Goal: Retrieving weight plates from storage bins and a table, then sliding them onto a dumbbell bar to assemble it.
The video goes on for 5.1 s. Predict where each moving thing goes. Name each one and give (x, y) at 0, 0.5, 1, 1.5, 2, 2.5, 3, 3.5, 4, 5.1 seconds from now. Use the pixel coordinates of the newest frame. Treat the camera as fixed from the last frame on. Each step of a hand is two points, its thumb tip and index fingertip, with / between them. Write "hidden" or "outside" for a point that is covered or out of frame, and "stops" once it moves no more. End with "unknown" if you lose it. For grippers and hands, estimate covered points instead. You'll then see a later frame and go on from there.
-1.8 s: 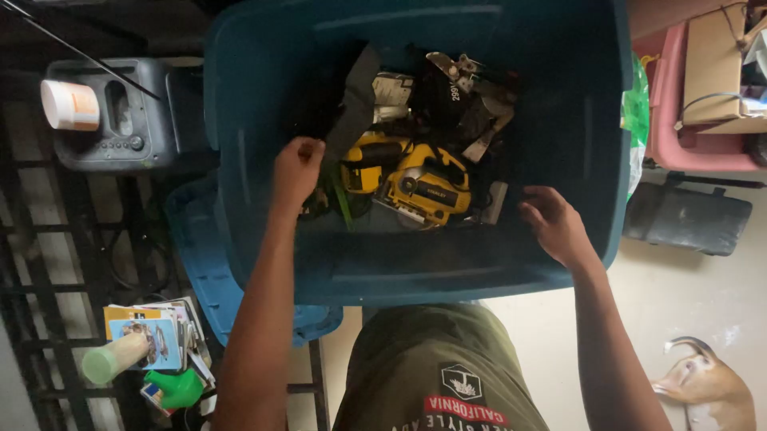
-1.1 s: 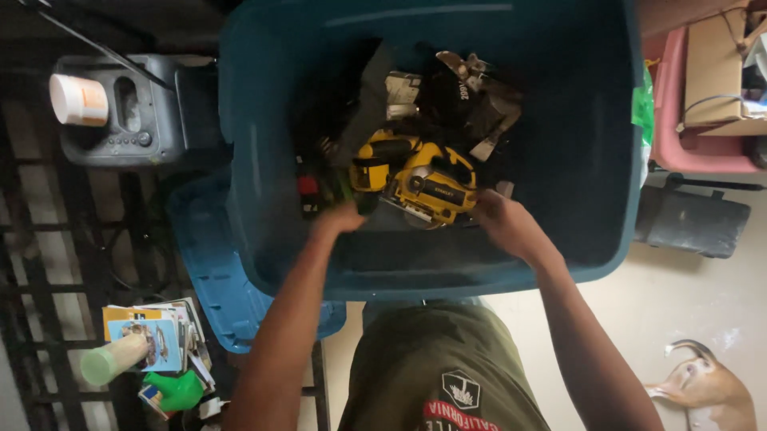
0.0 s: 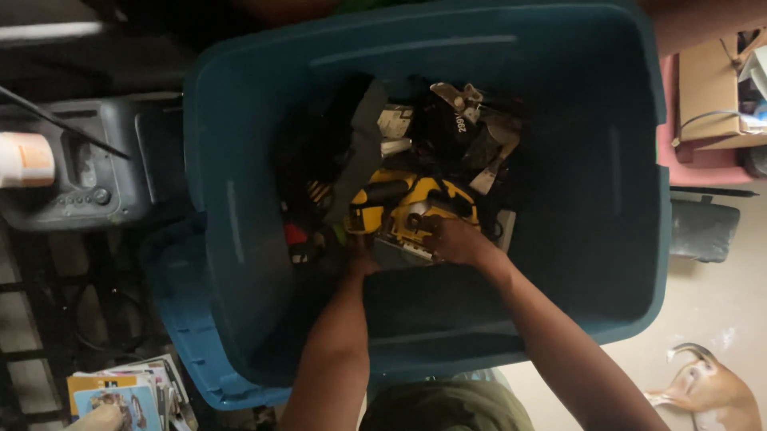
small dark weight plate: hidden hidden hidden hidden hidden (423, 259) (460, 300) (507, 325) (624, 387) outside
left hand: (367, 240)/(362, 231) (367, 242)/(352, 233) (356, 226)/(348, 218) (371, 249)/(357, 232) (372, 253)/(361, 240) (373, 266)/(377, 252) (433, 296)/(440, 275) (481, 305)/(485, 282) (605, 346)/(601, 331) outside
right hand: (425, 242)/(427, 232) (430, 246)/(424, 230) (431, 239)/(417, 221) (428, 227)/(422, 220) (457, 224)/(454, 214) (471, 257)/(460, 246) (488, 296)/(473, 284) (551, 315)/(524, 300) (702, 401)/(652, 385) outside

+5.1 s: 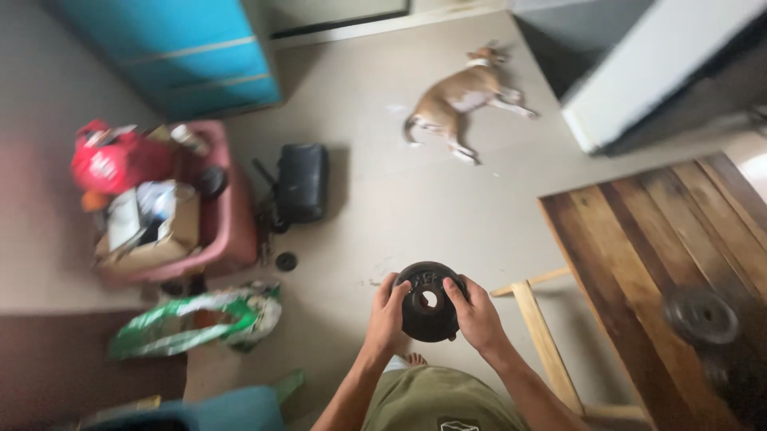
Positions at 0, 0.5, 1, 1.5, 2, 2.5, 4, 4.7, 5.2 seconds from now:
small dark weight plate: (429, 300) (525, 265) (648, 322) (715, 363) (749, 383) (748, 380) (759, 379) stops
left hand: (404, 284)/(406, 278) (520, 240)/(519, 248) (656, 296)/(649, 299) (703, 342)/(698, 338) (732, 357)/(720, 356) (742, 361)/(735, 348) (742, 366)/(744, 345) (662, 336)/(663, 333) (654, 337)/(652, 331)
right hand: (447, 279)/(440, 289) (556, 260)/(537, 267) (690, 328)/(663, 327) outside/(744, 381) outside/(761, 407) outside/(746, 401) outside/(766, 418) (741, 403)/(733, 418) outside

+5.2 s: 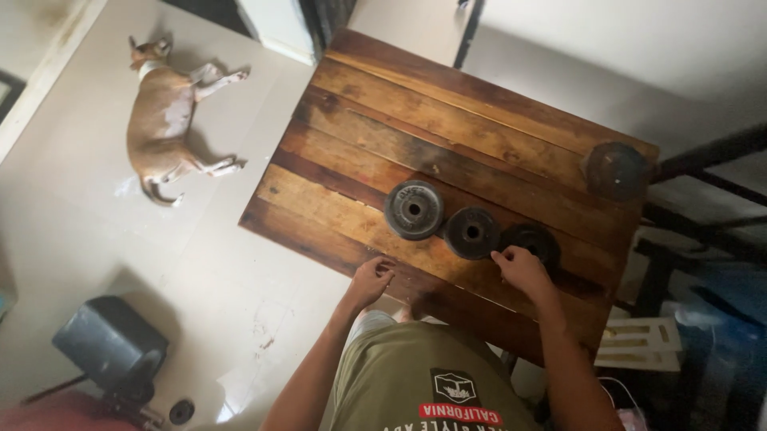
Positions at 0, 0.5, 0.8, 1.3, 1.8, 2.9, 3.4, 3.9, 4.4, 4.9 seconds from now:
small dark weight plate: (472, 232) (472, 232) (471, 235) (470, 233) (470, 232) (466, 236) (479, 246) (510, 255) stops
black weight plate: (531, 248) (531, 248) (531, 248) (527, 248) (529, 248) (567, 282) stops
left hand: (392, 272)/(392, 263) (447, 232)/(444, 214) (463, 250)/(447, 215) (471, 240)/(450, 207) (469, 241)/(456, 205) (464, 248)/(444, 205) (479, 254)/(463, 237) (507, 262)/(496, 242) (467, 251)/(469, 247) (362, 275)/(365, 265)
right hand: (492, 253)/(501, 264) (497, 254)/(499, 262) (487, 241)/(472, 254) (508, 253)/(558, 223) (497, 272)/(524, 219) (481, 239)/(492, 245) (490, 244)/(511, 245) (522, 257)/(527, 264) (502, 255)/(520, 237) (387, 270)/(382, 254)

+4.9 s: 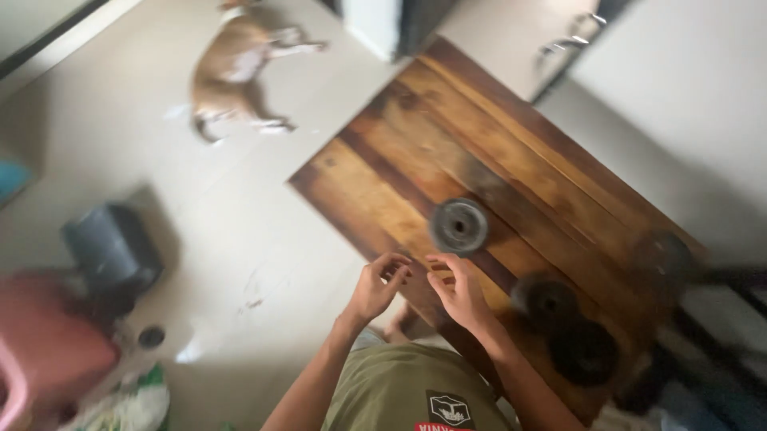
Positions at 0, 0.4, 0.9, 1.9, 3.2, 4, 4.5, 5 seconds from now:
left hand: (403, 271)/(408, 263) (275, 317)/(278, 309) (151, 422)/(151, 413) (0, 378)/(2, 372) outside outside outside outside
right hand: (431, 275)/(431, 258) (295, 317)/(289, 302) (163, 402)/(154, 392) outside outside outside outside outside

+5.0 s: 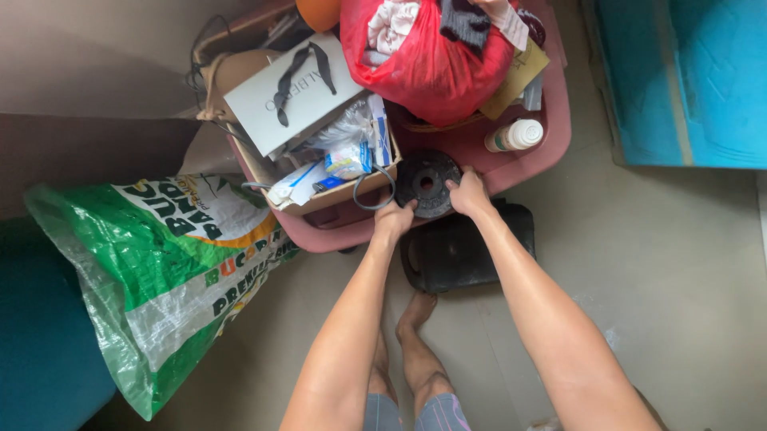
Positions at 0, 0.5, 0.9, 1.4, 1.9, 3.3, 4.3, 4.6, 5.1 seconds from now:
large worn embossed weight plate: (427, 183) (434, 239) (424, 305) (371, 386) outside outside outside outside outside
left hand: (417, 200)/(398, 184) (422, 262)/(401, 230) (410, 337)/(390, 300) (333, 414)/(326, 399) outside outside outside outside outside
right hand: (448, 178)/(464, 165) (456, 238)/(468, 222) (451, 302)/(459, 282) (384, 375)/(403, 361) outside outside outside outside outside

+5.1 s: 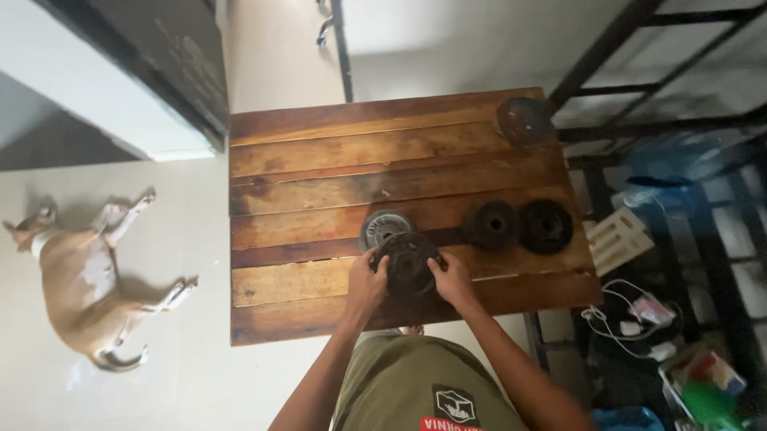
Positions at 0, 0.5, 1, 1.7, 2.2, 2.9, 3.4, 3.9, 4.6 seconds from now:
large worn embossed weight plate: (407, 263) (395, 240) (389, 235) (390, 229) (390, 229) (390, 229) hidden hidden hidden
left hand: (387, 256)/(380, 250) (371, 230)/(365, 223) (364, 227)/(356, 225) (360, 279)/(359, 273) (334, 368)/(332, 356) outside outside outside outside
right hand: (429, 259)/(437, 256) (414, 229)/(420, 224) (406, 218)/(408, 214) (430, 252)/(428, 242) (367, 336)/(356, 329) outside outside outside outside

